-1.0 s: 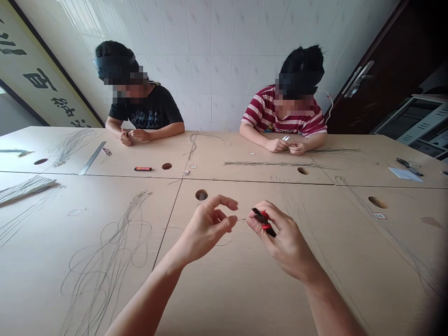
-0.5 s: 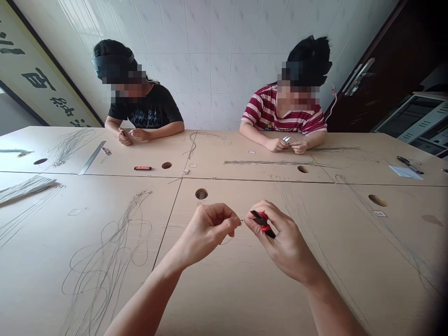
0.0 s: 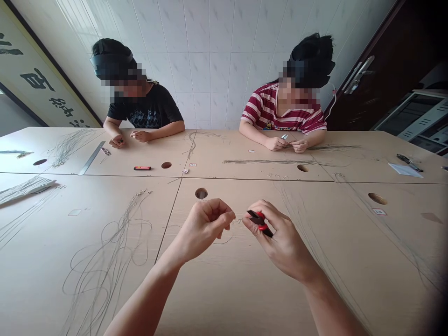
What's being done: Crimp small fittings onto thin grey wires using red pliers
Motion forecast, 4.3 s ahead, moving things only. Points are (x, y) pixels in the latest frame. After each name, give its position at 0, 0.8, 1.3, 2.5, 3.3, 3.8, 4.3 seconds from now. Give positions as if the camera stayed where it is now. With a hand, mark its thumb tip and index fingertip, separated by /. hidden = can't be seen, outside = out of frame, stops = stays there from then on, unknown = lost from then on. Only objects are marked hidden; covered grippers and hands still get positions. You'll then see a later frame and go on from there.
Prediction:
red and black pliers: (260, 222) (258, 223) (257, 224) (262, 224) (280, 208) (276, 218) (274, 216)
thin grey wire with small fitting: (237, 220) (239, 220) (239, 221) (239, 218) (259, 206) (251, 222) (230, 202)
left hand: (233, 215)/(232, 224) (234, 220)/(233, 228) (234, 220)/(235, 227) (231, 211)/(237, 210) (210, 311)/(212, 298) (260, 254)/(266, 240) unknown
right hand: (247, 221)/(251, 228) (247, 220)/(250, 227) (247, 221)/(250, 227) (249, 221)/(251, 228) (266, 206)/(271, 214) (264, 217)/(265, 221) (262, 215)/(264, 220)

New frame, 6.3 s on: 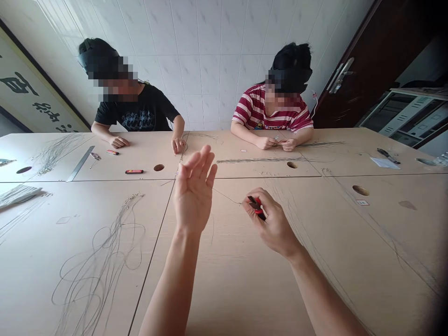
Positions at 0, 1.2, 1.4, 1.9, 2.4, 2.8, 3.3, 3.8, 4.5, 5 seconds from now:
red and black pliers: (256, 207) (265, 203) (265, 202) (262, 205) (266, 202) (264, 204) (268, 199) (260, 198) (264, 198) (255, 200)
thin grey wire with small fitting: (225, 196) (248, 201) (248, 198) (247, 200) (247, 198) (249, 200) (243, 196) (241, 193) (240, 192) (237, 193)
left hand: (184, 163)/(205, 155) (245, 198)/(244, 204) (245, 196)/(241, 203) (245, 200)/(242, 205) (244, 196)/(240, 203) (246, 199)/(242, 206) (241, 195)/(237, 203) (239, 191)/(236, 200) (237, 189)/(234, 199) (234, 190)/(231, 199)
right hand: (247, 205)/(248, 209) (253, 200)/(257, 206) (254, 200)/(254, 203) (255, 203)/(252, 203) (257, 200)/(256, 201) (257, 202)/(255, 204) (257, 197)/(257, 196) (247, 196)/(248, 198) (252, 196)/(253, 198) (256, 199)/(252, 201)

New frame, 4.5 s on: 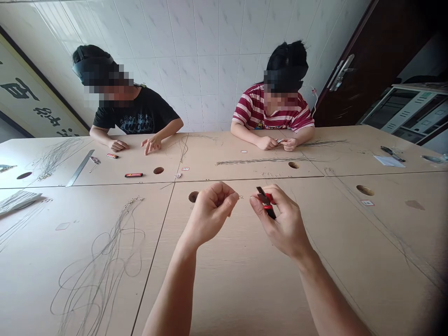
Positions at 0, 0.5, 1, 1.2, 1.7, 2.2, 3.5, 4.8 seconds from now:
red and black pliers: (266, 203) (256, 204) (256, 204) (256, 204) (255, 203) (256, 204) (245, 203) (249, 211)
thin grey wire with small fitting: (241, 197) (238, 198) (237, 198) (237, 198) (238, 197) (238, 197) (225, 200) (231, 211)
left hand: (238, 194)/(234, 204) (235, 194)/(231, 205) (235, 195)/(232, 205) (234, 196)/(231, 205) (235, 195)/(231, 205) (236, 195)/(233, 205) (204, 179)/(196, 194) (226, 205)/(219, 220)

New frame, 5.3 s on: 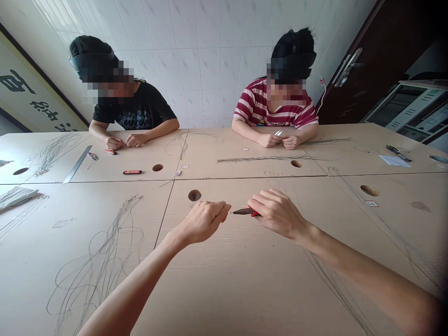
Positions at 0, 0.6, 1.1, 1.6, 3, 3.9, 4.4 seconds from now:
thin grey wire with small fitting: (231, 213) (232, 215) (232, 216) (233, 219) stops
left hand: (228, 206)/(218, 222) (227, 208)/(218, 224) (227, 210)/(218, 225) (228, 214)/(220, 229) (230, 220)/(232, 224) (233, 223)/(230, 230) (232, 223)/(229, 231)
right hand: (258, 204)/(256, 210) (259, 206)/(256, 213) (260, 208)/(257, 215) (262, 212)/(259, 219) (261, 208)/(260, 215) (239, 219)/(255, 227) (240, 217)/(245, 224)

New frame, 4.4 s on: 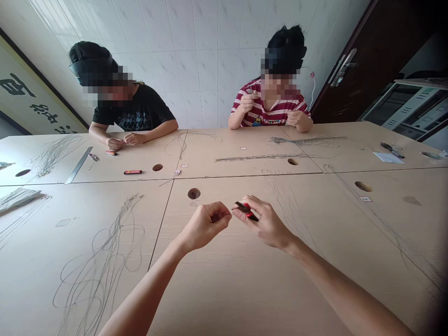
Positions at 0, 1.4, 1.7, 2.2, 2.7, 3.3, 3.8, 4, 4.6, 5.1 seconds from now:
red and black pliers: (247, 211) (260, 206) (259, 209) (257, 212) (256, 212) (255, 214) (252, 216) (255, 212) (260, 199) (259, 201)
thin grey wire with small fitting: (232, 214) (238, 213) (239, 215) (238, 216) (236, 217) (236, 219) (235, 221) (235, 218) (236, 214) (211, 190)
left hand: (229, 217)/(226, 224) (213, 210)/(217, 203) (235, 217)/(240, 217) (232, 217)/(236, 219) (233, 214)/(232, 224) (233, 214)/(231, 224) (232, 216)/(230, 226) (231, 210)/(231, 221) (228, 230)/(227, 258) (107, 167)/(129, 155)
right hand: (236, 211)/(241, 218) (245, 211)/(252, 220) (243, 213)/(250, 224) (240, 215)/(246, 225) (240, 215)/(247, 226) (238, 217)/(246, 227) (237, 218)/(242, 228) (239, 217)/(245, 227) (246, 195)/(250, 203) (247, 194)/(251, 202)

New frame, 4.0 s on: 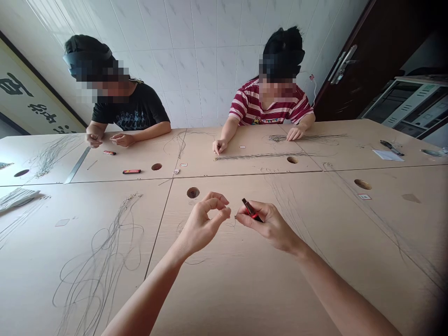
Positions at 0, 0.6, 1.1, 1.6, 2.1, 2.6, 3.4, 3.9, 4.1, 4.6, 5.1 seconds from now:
red and black pliers: (253, 211) (258, 198) (257, 199) (277, 194) (274, 192) (264, 200) (273, 200) (272, 202) (272, 200) (268, 203) (271, 204)
thin grey wire with small fitting: (233, 217) (234, 213) (208, 189) (244, 199) (257, 222) (220, 189) (248, 203) (253, 209) (251, 210) (240, 194) (249, 198)
left hand: (229, 209)/(229, 219) (226, 229)/(224, 256) (102, 167)/(124, 154) (227, 184)/(236, 201) (259, 276)/(242, 320) (152, 165)/(173, 153) (244, 192)/(241, 214) (263, 217)/(257, 253) (264, 232)/(272, 274) (188, 170)/(219, 174) (246, 188)/(251, 206)
right hand: (237, 216)/(244, 225) (245, 194)/(248, 202) (245, 193)/(249, 201) (263, 189)/(267, 199) (261, 187)/(265, 196) (249, 197)/(253, 205) (256, 198)/(258, 209) (255, 196)/(257, 207) (255, 197)/(257, 208) (251, 198)/(255, 209) (253, 199)/(256, 212)

